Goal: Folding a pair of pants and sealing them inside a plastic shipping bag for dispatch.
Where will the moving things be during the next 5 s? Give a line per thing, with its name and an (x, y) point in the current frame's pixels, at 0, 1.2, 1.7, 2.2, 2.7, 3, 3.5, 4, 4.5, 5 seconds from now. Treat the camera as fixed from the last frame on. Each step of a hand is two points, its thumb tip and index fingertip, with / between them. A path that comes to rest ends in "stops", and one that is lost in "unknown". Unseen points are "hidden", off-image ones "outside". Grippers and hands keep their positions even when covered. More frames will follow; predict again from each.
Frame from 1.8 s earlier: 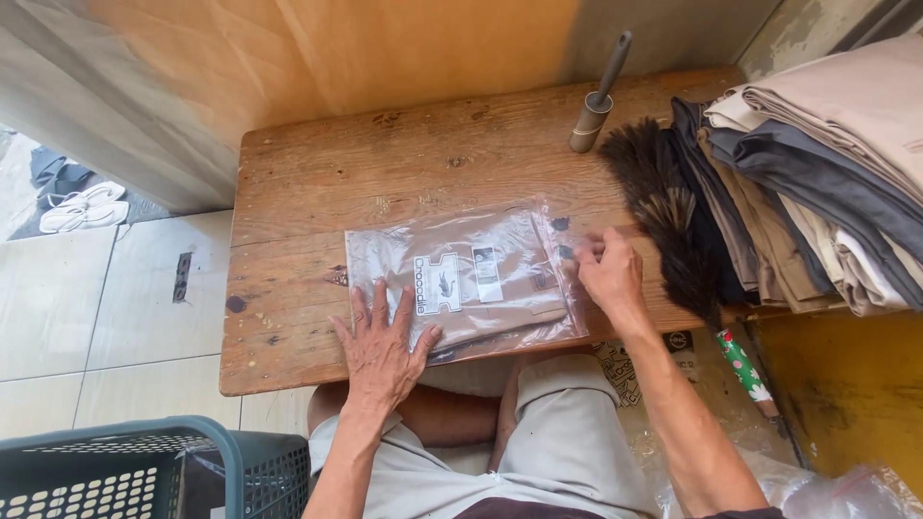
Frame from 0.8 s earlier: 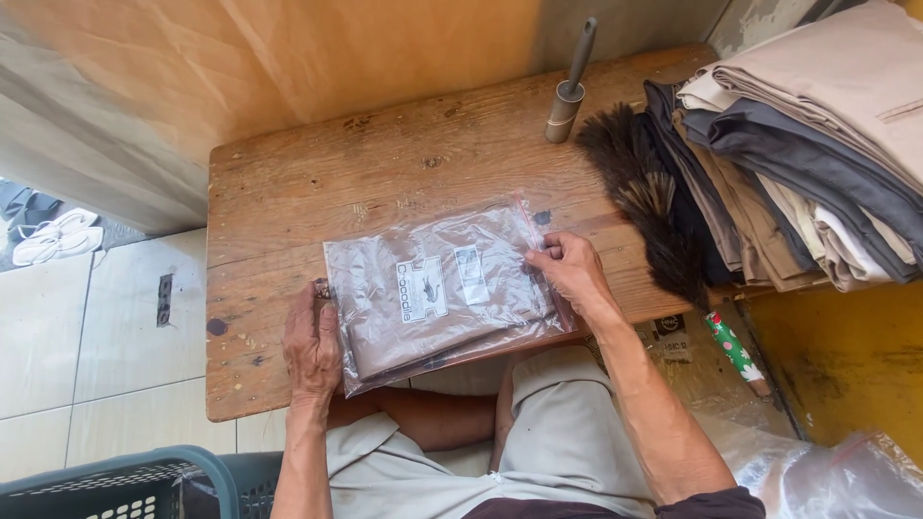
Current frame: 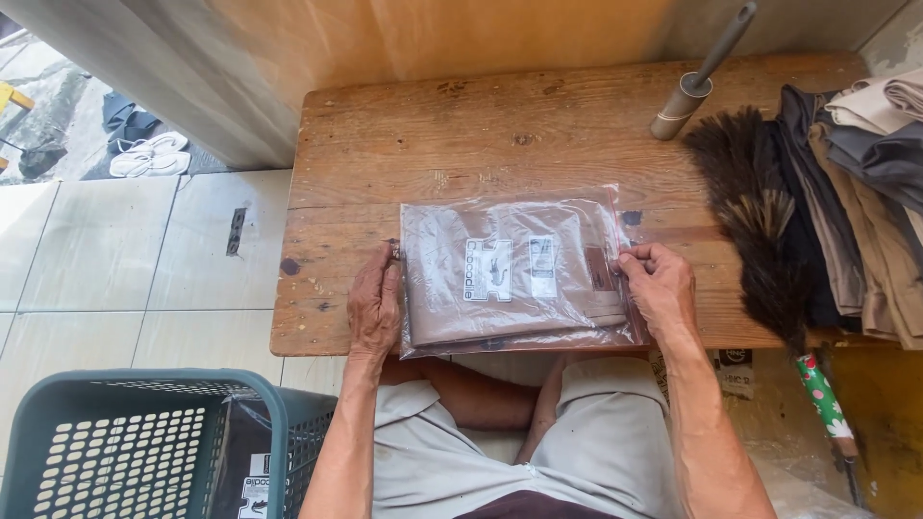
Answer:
clear plastic bag with folded brown pants: (516, 272) (516, 270) (518, 266) (522, 266) (518, 269) (520, 270) (523, 268) (521, 267) (513, 271) (499, 238)
left hand: (394, 269)/(389, 246) (497, 270)/(494, 223) (516, 258)/(476, 206) (474, 229)/(430, 193) (527, 315)/(503, 251) (519, 321)/(501, 252) (535, 301)/(504, 251) (563, 249)/(549, 212) (434, 318)/(400, 314) (427, 165)/(398, 128)
right hand: (624, 262)/(621, 256) (477, 244)/(505, 212) (510, 230)/(555, 196) (511, 229)/(557, 197) (513, 232)/(558, 198) (488, 261)/(522, 210) (532, 284)/(563, 237) (542, 285)/(565, 239) (537, 241)/(537, 204) (529, 281)/(566, 248)

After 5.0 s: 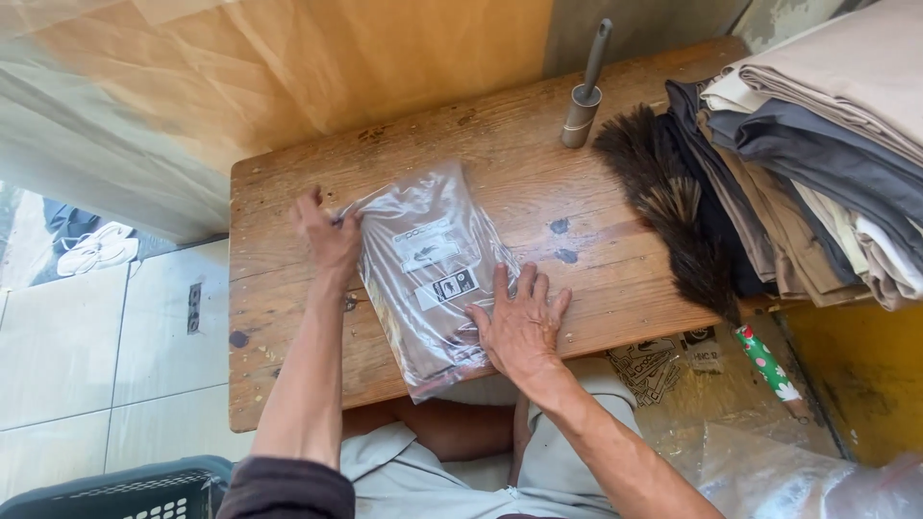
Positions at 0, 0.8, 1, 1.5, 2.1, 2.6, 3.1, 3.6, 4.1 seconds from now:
left hand: (357, 217)/(319, 189) (461, 303)/(440, 254) (457, 307)/(434, 255) (428, 225)/(411, 197) (417, 234)/(412, 197) (429, 230)/(412, 195) (427, 249)/(412, 215) (480, 342)/(447, 268) (480, 348)/(446, 268)
right hand: (471, 311)/(502, 272) (418, 264)/(430, 229) (419, 259)/(428, 227) (424, 250)/(428, 225) (397, 221)/(421, 190) (433, 287)/(436, 252) (421, 297)/(433, 253) (479, 266)/(481, 239) (552, 323)/(553, 311)

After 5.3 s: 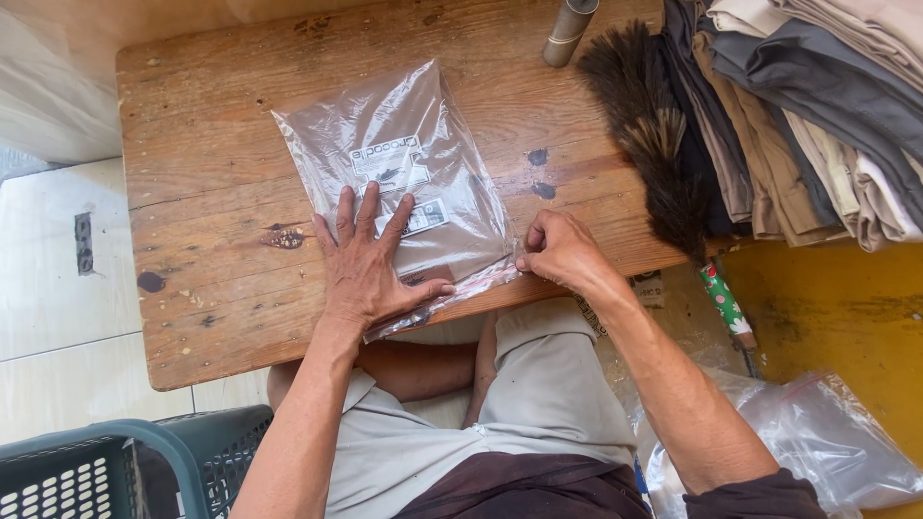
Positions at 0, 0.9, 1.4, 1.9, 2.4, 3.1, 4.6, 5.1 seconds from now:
left hand: (455, 291)/(413, 194) (454, 291)/(414, 195) (454, 292)/(413, 195) (454, 293)/(415, 195) (452, 295)/(412, 198) (382, 304)/(340, 251) (369, 333)/(383, 331) (374, 344)/(389, 323)
right hand: (519, 270)/(529, 253) (511, 275)/(527, 251) (502, 275)/(524, 249) (526, 266)/(531, 252) (402, 232)/(389, 183) (393, 270)/(388, 198) stops

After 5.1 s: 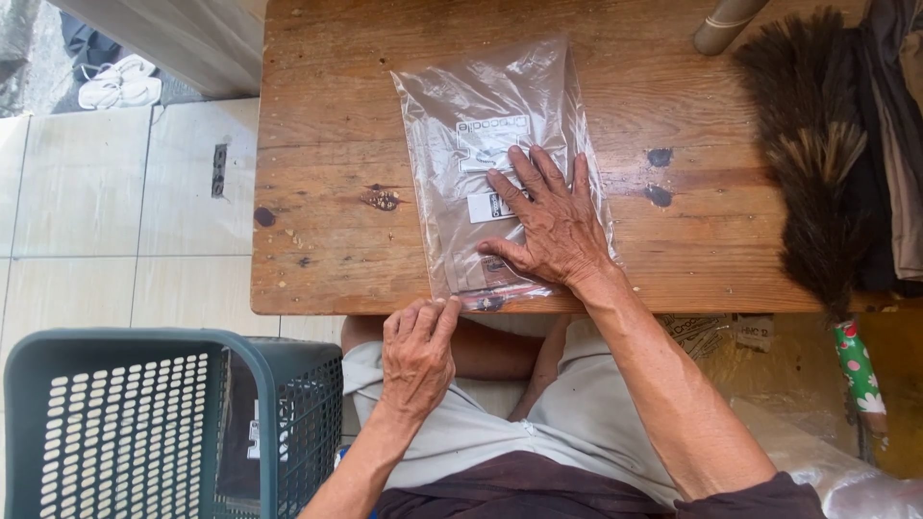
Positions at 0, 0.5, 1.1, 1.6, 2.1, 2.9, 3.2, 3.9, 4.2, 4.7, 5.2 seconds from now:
left hand: (441, 319)/(459, 302) (449, 329)/(465, 303) (461, 334)/(474, 304) (472, 342)/(480, 299) (468, 336)/(477, 298) (461, 342)/(477, 298) (471, 342)/(480, 296) (487, 339)/(496, 294) (487, 332)/(499, 292) (498, 335)/(506, 294) (502, 336)/(516, 292)
right hand: (474, 247)/(489, 175) (476, 248)/(489, 175) (478, 249)/(492, 175) (600, 269)/(603, 268) (602, 273)/(610, 269) (605, 277)/(596, 269) (589, 279)/(597, 268) (579, 277)/(592, 278) (582, 278)/(598, 267) (566, 279)/(579, 276) (560, 282)/(571, 276)

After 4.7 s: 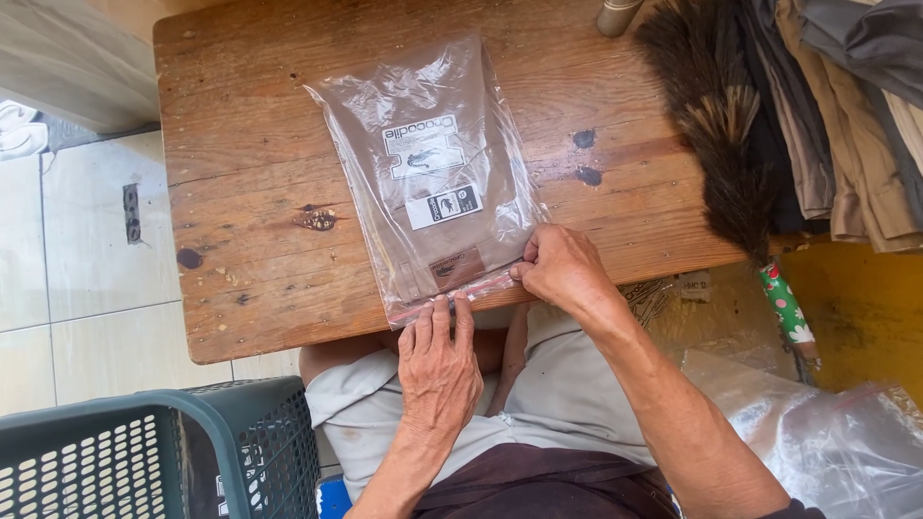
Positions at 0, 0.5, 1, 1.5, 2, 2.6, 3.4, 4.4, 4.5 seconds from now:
left hand: (458, 337)/(459, 296) (462, 338)/(468, 292) (471, 331)/(476, 290) (469, 330)/(474, 290) (470, 330)/(477, 288) (471, 332)/(478, 290) (485, 341)/(482, 288) (499, 331)/(498, 280) (486, 335)/(486, 285)
right hand: (515, 270)/(527, 265) (510, 274)/(519, 267) (505, 277)/(513, 280) (498, 277)/(510, 275) (489, 277)/(512, 272) (513, 273)/(534, 273) (561, 253)/(569, 245) stops

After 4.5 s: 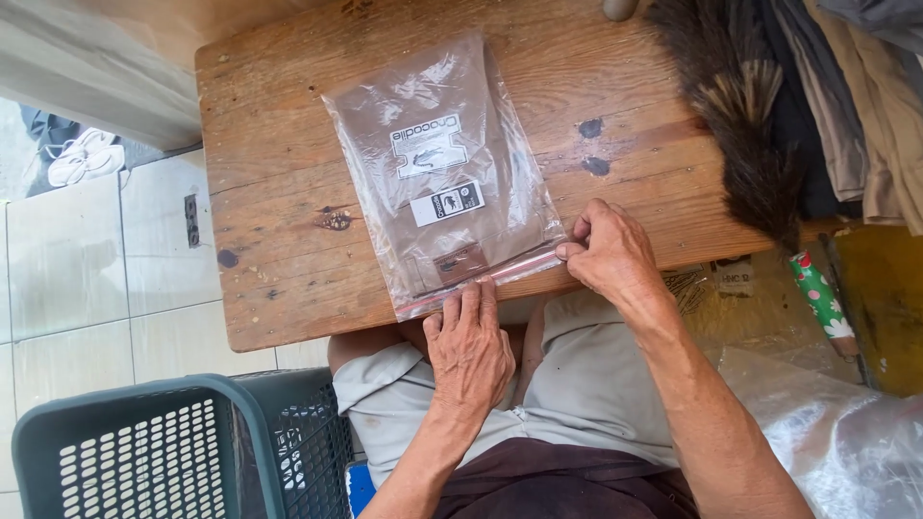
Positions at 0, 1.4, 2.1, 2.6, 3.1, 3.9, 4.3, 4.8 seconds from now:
left hand: (490, 329)/(488, 280) (415, 341)/(437, 307) (383, 353)/(402, 315) (371, 334)/(376, 310) (410, 304)/(374, 291) (484, 325)/(499, 290) stops
right hand: (563, 251)/(579, 239) (558, 254)/(579, 239) (556, 255)/(580, 236) (560, 252)/(576, 240) (554, 258)/(567, 253) (517, 307)/(501, 286) (517, 300)/(523, 279) (541, 289)/(568, 267)

